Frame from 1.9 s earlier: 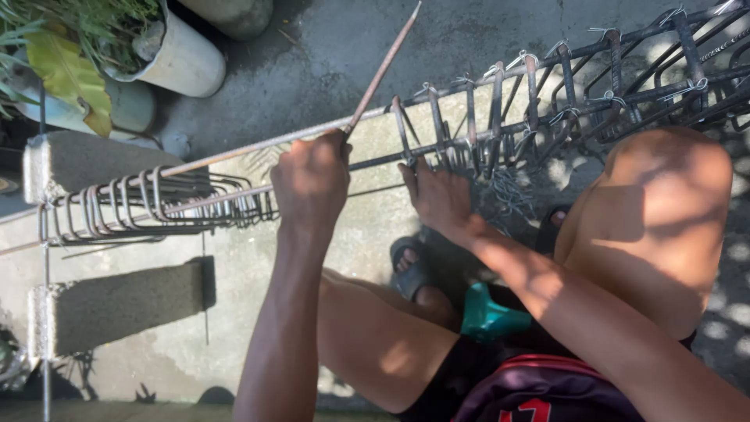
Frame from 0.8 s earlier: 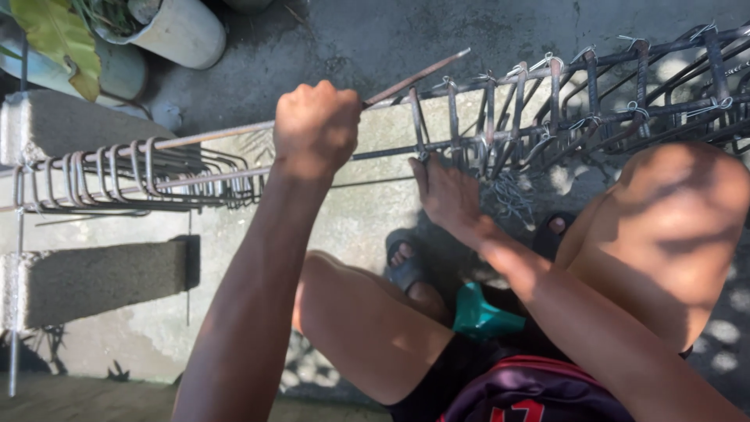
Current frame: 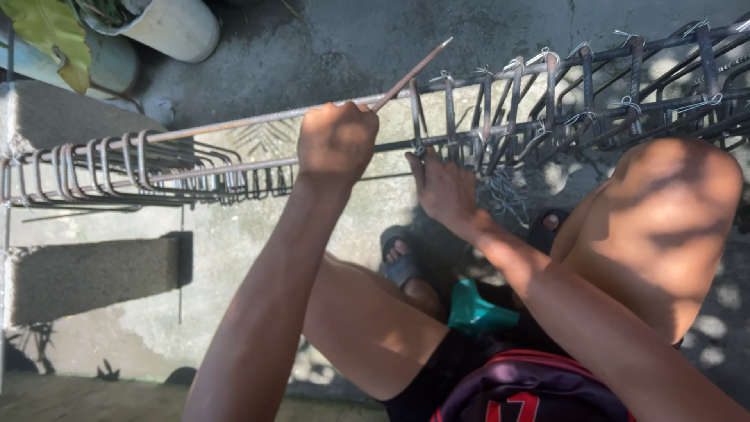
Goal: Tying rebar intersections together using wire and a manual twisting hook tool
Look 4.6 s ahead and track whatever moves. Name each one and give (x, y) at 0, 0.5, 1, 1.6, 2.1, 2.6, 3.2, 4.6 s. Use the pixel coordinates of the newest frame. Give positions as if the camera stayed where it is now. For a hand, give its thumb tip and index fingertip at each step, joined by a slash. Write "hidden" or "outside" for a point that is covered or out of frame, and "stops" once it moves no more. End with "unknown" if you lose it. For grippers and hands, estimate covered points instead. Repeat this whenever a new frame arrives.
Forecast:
steel rebar twisting hook: (375, 108) (362, 129) (354, 136) (359, 139) (355, 149) (355, 149) (367, 141) (414, 234)
left hand: (355, 116)/(357, 129) (362, 169)/(367, 175) (367, 168)/(367, 188) (367, 170)/(369, 183) (366, 181)/(366, 195) (368, 181)/(370, 196) (377, 179)/(372, 197) (438, 277)/(444, 263)
right hand: (410, 160)/(426, 164) (415, 166)/(428, 152) (482, 228)/(486, 239) (507, 238)/(502, 225) (509, 235)/(504, 225) (491, 203)/(485, 197) (479, 201)/(478, 198) (455, 262)/(459, 276)

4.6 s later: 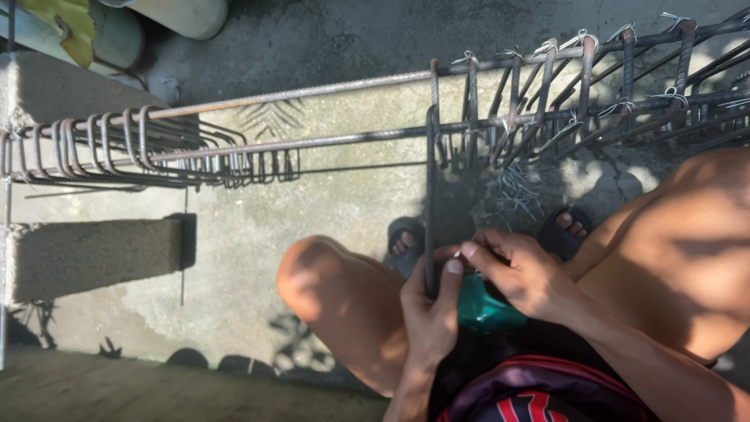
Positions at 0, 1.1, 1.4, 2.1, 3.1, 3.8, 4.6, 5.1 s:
steel rebar twisting hook: (430, 223) (474, 238) (470, 251) (423, 241) (461, 270) (412, 348) (334, 258) (469, 244)
short piece of tie wire: (458, 253) (499, 265) (494, 289) (461, 265) (514, 221) (561, 315) (495, 267) (486, 267)
left hand: (455, 269)/(461, 255) (478, 290)/(489, 303) (475, 310)/(478, 317) (450, 284)/(464, 289) (433, 327)/(452, 298) (351, 374)/(382, 369) (357, 324)/(351, 330) (487, 291)/(484, 284)
right hand: (472, 254)/(475, 269) (477, 267)/(494, 280) (471, 291)/(490, 293) (472, 273)/(457, 238) (514, 200)/(494, 183) (523, 293)/(500, 314) (490, 241)/(467, 239) (482, 255)/(471, 253)

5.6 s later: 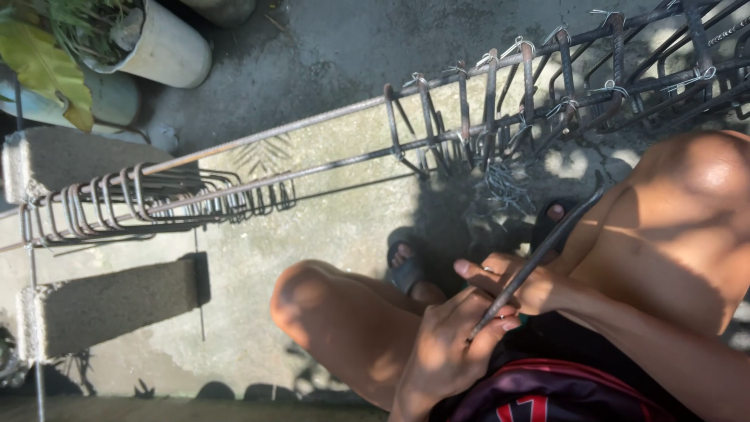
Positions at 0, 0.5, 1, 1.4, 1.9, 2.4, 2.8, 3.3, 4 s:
steel rebar twisting hook: (525, 270) (510, 256) (460, 244) (411, 248) (370, 239) (339, 218) (333, 214) (338, 208) (352, 208)
short piece of tie wire: (489, 272) (478, 277) (468, 282) (461, 285) (464, 215) (398, 87) (404, 84) (387, 84) (396, 101)
left hand: (510, 320)/(512, 311) (499, 317)/(499, 305) (468, 300)/(467, 308) (437, 288)/(442, 291) (390, 274)/(396, 253) (358, 247)/(369, 231) (355, 242)/(365, 228) (360, 241)/(369, 227) (351, 234)/(362, 213)
right hand: (463, 267)/(507, 302) (466, 296)/(468, 302) (475, 317)/(487, 316) (466, 297)/(456, 253) (443, 219)/(434, 202) (406, 93)/(411, 89) (409, 93)/(424, 83) (388, 89)/(401, 88) (404, 119)/(408, 116)

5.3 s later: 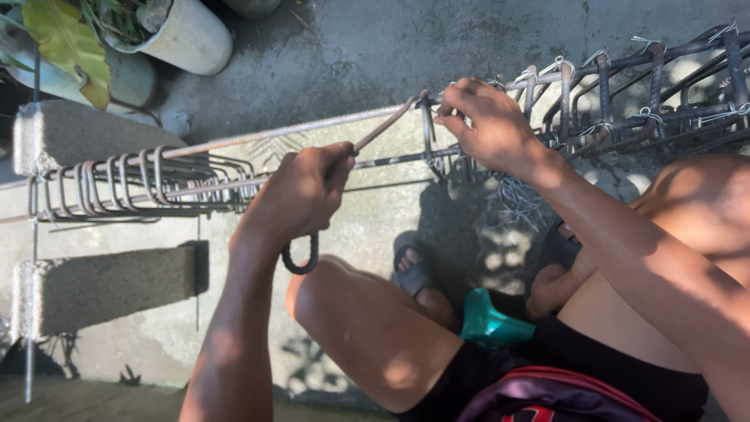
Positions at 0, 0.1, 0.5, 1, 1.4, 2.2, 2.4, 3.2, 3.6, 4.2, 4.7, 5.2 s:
steel rebar twisting hook: (340, 164) (346, 166) (345, 173) (340, 171) (368, 186) (355, 181) (369, 190) (398, 189) (392, 188) (373, 167) (350, 132) (283, 96)
short piece of tie wire: (431, 98) (432, 99) (418, 100) (416, 102) (419, 98) (415, 97) (413, 97) (409, 99) (410, 102) (407, 102) (407, 98) (413, 102)
left hand: (344, 169)/(348, 180) (351, 172)/(356, 174) (347, 181)/(352, 171) (340, 182)/(349, 166) (367, 201)/(363, 176) (365, 187)/(375, 184) (378, 198)/(386, 182) (394, 188)/(414, 176) (388, 176)/(385, 133) (442, 243)/(388, 210) (387, 134)/(372, 153) (167, 11)/(225, 65)
right hand: (441, 118)/(447, 112) (442, 115)/(447, 109) (427, 95)/(426, 94) (423, 89)/(420, 90) (423, 85)/(421, 84) (411, 84)/(411, 82) (413, 88)/(411, 85) (416, 151)/(414, 87) (410, 113)/(407, 101) (399, 119)/(401, 99) (400, 120)/(400, 95) (401, 115)/(403, 105)

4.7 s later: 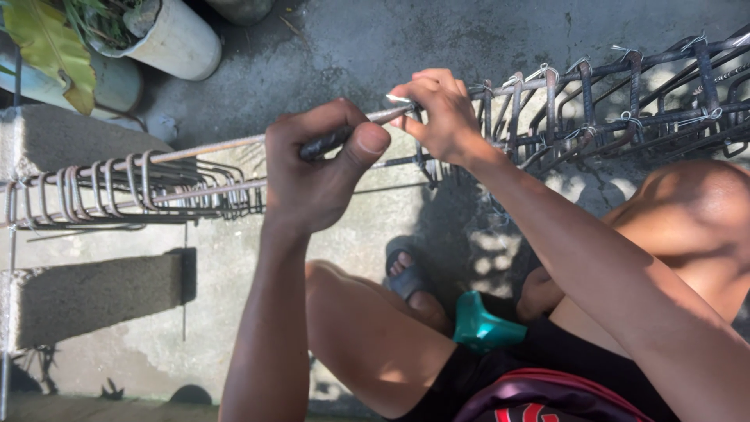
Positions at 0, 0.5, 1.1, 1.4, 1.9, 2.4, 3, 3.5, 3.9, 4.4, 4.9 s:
steel rebar twisting hook: (349, 132) (280, 97) (282, 108) (292, 139) (369, 204) (392, 210) (390, 201) (376, 189) (368, 194) stops
left hand: (387, 134)/(370, 154) (163, 9)/(221, 66) (173, 37)/(210, 61) (191, 109)/(218, 115) (299, 241)/(300, 220) (384, 248)/(334, 242) (386, 227)/(338, 239) (373, 216)/(328, 234) (365, 221)/(322, 237) (359, 220)/(320, 235) (357, 230)/(327, 243)
right hand: (395, 122)/(395, 98) (396, 118)/(398, 108) (393, 117)/(397, 115) (394, 124)/(399, 111) (390, 126)/(399, 118) (400, 135)/(401, 120) (410, 123)/(399, 99) (396, 101)/(420, 96) (390, 104)/(428, 118) (398, 111)/(422, 110) (410, 108)/(423, 111)

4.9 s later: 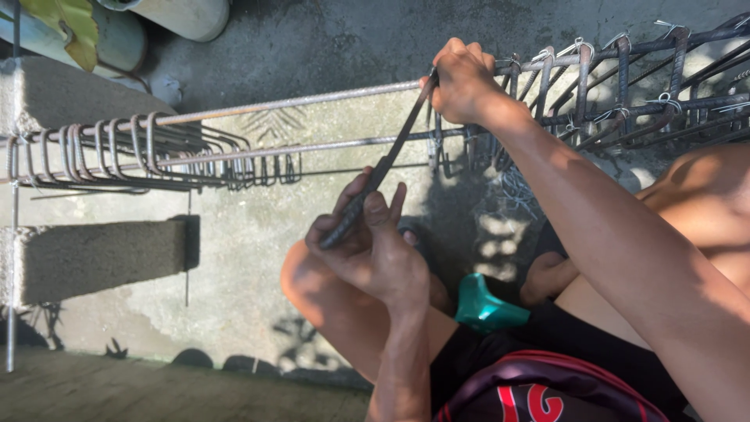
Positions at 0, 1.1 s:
steel rebar twisting hook: (383, 168) (341, 197)
left hand: (375, 203)/(342, 216) (292, 206)/(261, 183)
right hand: (429, 81)/(442, 85) (405, 123)/(415, 125)

